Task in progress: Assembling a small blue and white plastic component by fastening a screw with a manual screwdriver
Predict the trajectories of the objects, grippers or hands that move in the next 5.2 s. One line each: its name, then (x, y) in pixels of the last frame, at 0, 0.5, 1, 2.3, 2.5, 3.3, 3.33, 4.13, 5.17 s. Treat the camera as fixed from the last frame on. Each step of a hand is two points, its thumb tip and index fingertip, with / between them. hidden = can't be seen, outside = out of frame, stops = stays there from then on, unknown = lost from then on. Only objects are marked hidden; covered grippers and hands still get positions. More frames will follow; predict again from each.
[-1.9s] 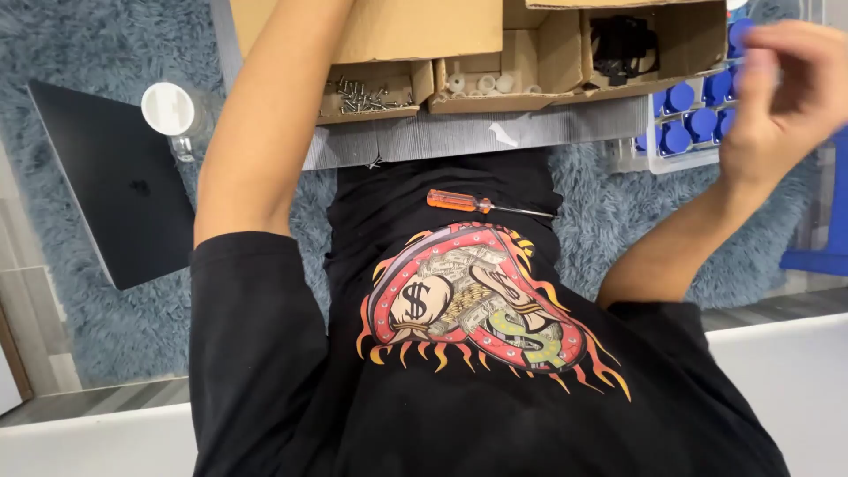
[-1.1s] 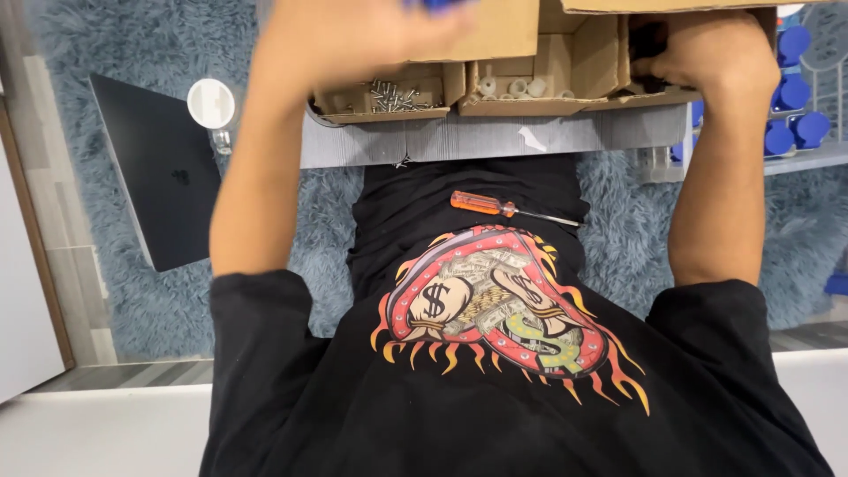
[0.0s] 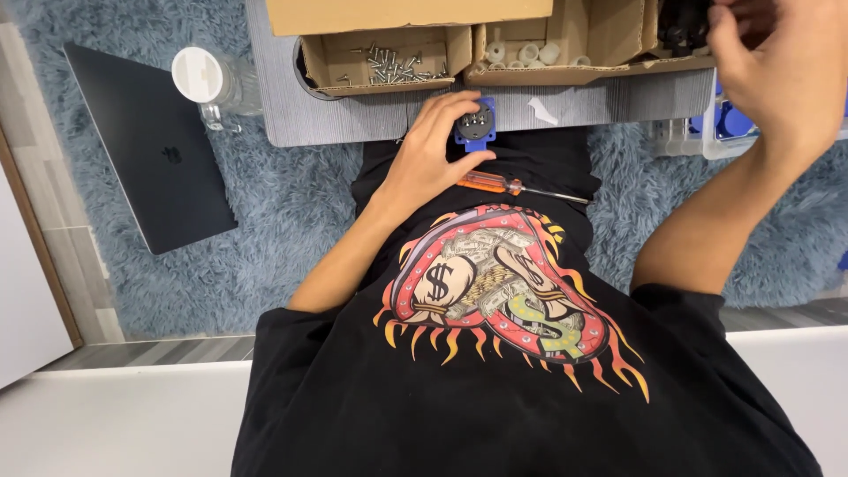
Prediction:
black rubber gasket: hidden (744, 23) (572, 166) (480, 110) (481, 112) (479, 119) (479, 119) (477, 125) (475, 125)
left hand: (494, 155)/(478, 111) (493, 144)/(478, 99) (486, 163)/(480, 136) (462, 125)/(466, 121) (462, 124)/(467, 122) (457, 133)/(463, 134) (456, 133)/(462, 135) (480, 153)/(455, 110) (476, 149)/(469, 95)
right hand: (725, 4)/(718, 4) (756, 18)/(770, 22) (539, 136)/(535, 144) (504, 114)/(499, 118) (503, 115)/(499, 116) (506, 128)/(497, 132) (506, 129)/(497, 131) (500, 135)/(496, 136) (572, 103)/(571, 109)

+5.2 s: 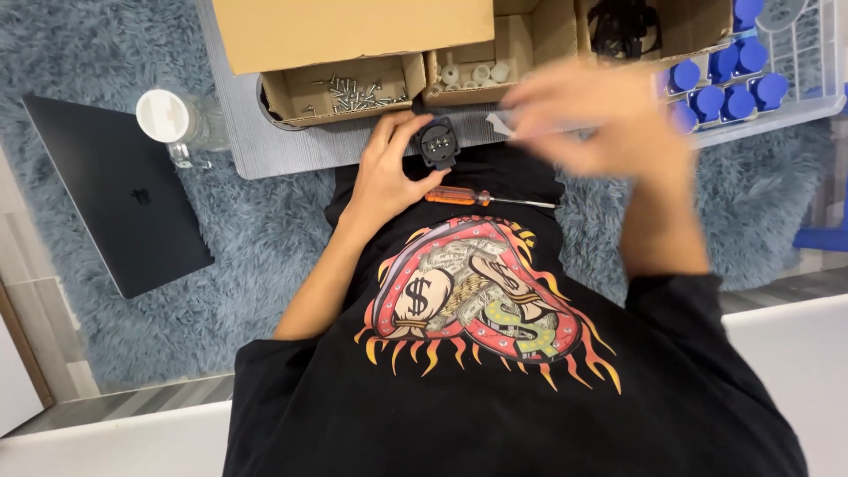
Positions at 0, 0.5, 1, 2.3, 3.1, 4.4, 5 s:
blue socket with flip lid: (437, 142) (436, 148) (414, 161) (450, 170) (442, 188) (414, 169) (401, 165)
black rubber gasket: (437, 144) (436, 149) (414, 164) hidden hidden hidden hidden
white plastic housing: hidden hidden hidden (474, 165) (441, 156) (429, 145) (414, 141)
left hand: (441, 167)/(428, 117) (443, 170)/(432, 124) (427, 185)/(413, 137) (454, 193)/(449, 146) (460, 199)/(440, 123) (410, 174)/(409, 139) (406, 171)/(411, 125)

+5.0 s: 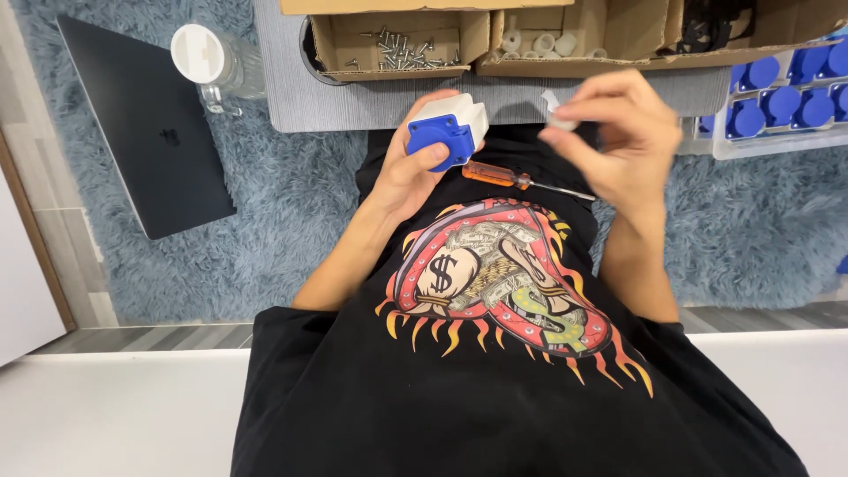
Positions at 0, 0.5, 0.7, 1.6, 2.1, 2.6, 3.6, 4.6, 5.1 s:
blue socket with flip lid: (440, 142) (452, 152) (457, 156) (487, 183) (459, 135) (472, 117) (474, 101) stops
white plastic housing: (457, 117) (457, 118) (462, 121) (480, 146) (460, 136) (467, 121) stops
white cable gland nut: (562, 121) (501, 129) (501, 134) (516, 140) (496, 128) hidden hidden hidden hidden
orange-handled screwdriver: (523, 182) (523, 182) (523, 182) (509, 178) (503, 176) (565, 168) (462, 37) (583, 94) (605, 90)
left hand: (445, 150)/(456, 98) (464, 165)/(460, 97) (471, 170)/(465, 101) (505, 201)/(478, 110) (481, 168)/(461, 102) (487, 149)/(457, 91) (487, 131)/(448, 79) (397, 86)/(391, 75) (388, 93)/(391, 83)
right hand: (541, 123)/(562, 108) (504, 138)/(504, 124) (501, 142)/(503, 128) (513, 132)/(511, 134) (483, 186)/(487, 163) (550, 190)/(555, 159) (489, 51)/(517, 26) (685, 116)/(733, 85) (727, 95)/(759, 62)

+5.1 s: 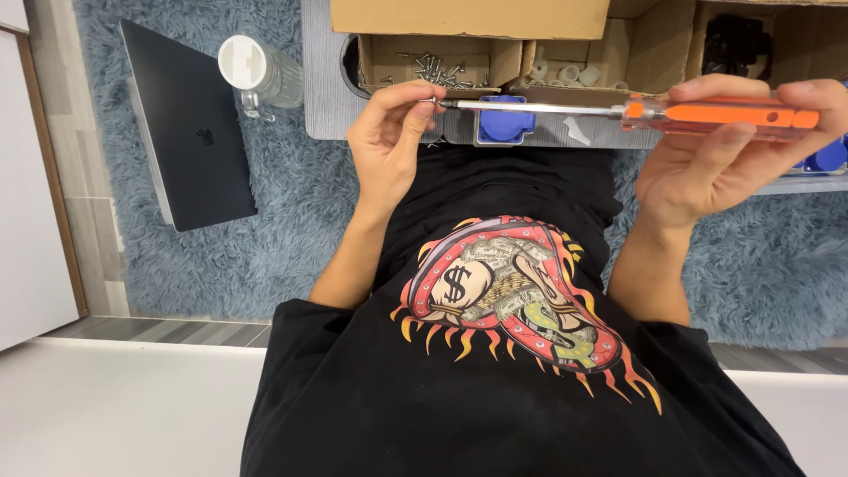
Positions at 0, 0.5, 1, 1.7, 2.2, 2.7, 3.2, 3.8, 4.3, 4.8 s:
orange-handled screwdriver: (633, 113) (631, 111) (670, 112) (590, 104) (583, 97) (575, 106) stops
small metal screw: (433, 102) (435, 107) (508, 156) (521, 135) stops
left hand: (427, 104)/(431, 95) (434, 111)/(437, 102) (514, 162)/(511, 131) (518, 142)/(519, 117) stops
right hand: (751, 123)/(781, 96) (741, 119)/(767, 100) (820, 86)/(731, 58) (632, 104)/(710, 27) (555, 88)/(676, 30) (588, 121)/(596, 48) (543, 119)/(613, 54) (602, 113)/(604, 42) (541, 113)/(610, 49) (599, 115)/(596, 42)

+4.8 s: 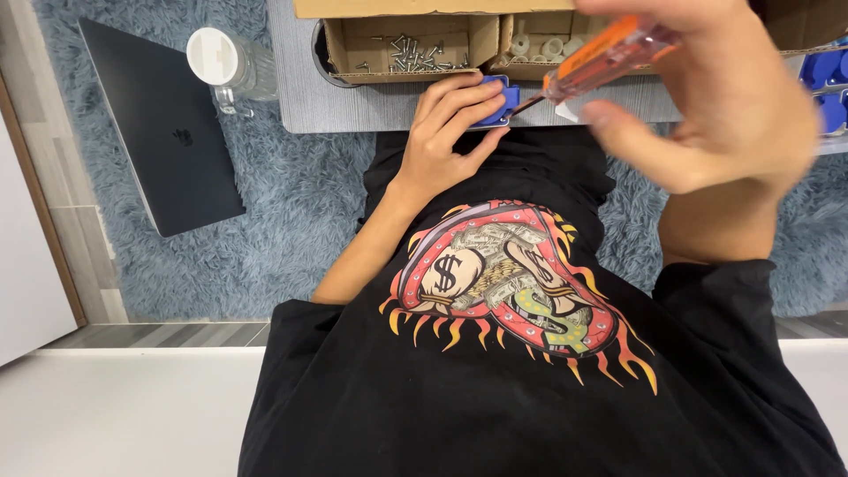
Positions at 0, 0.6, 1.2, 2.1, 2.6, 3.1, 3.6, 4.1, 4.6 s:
orange-handled screwdriver: (558, 86) (555, 83) (556, 94) (542, 96) (561, 85) (541, 96) (546, 102) (544, 94) (625, 85)
right hand: (583, 90)/(575, 8) (507, 92)/(595, 43) (574, 98)/(581, 10) (570, 89)/(575, 22) (492, 107)/(594, 16) (539, 94)/(563, 34) (557, 102)/(559, 42) (524, 87)/(590, 23) (687, 73)/(671, 64)

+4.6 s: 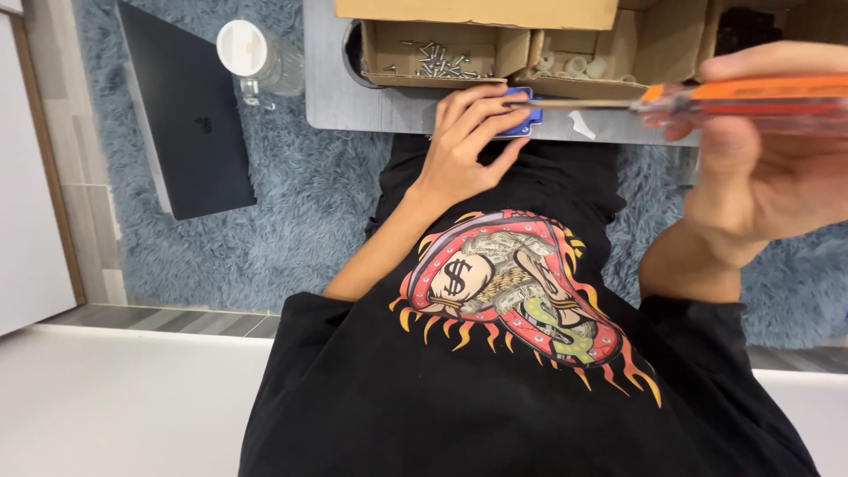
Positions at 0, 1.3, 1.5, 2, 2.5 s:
orange-handled screwdriver: (659, 105) (564, 50) (608, 62) (679, 101) (673, 109)
left hand: (525, 132)/(525, 117) (510, 148)/(510, 117) (520, 144)/(506, 114) (483, 133)/(463, 102) (475, 128)/(475, 114)
right hand: (722, 98)/(704, 89) (610, 60)/(685, 42) (667, 73)/(750, 50) (772, 95)/(793, 75) (772, 102)/(818, 68)

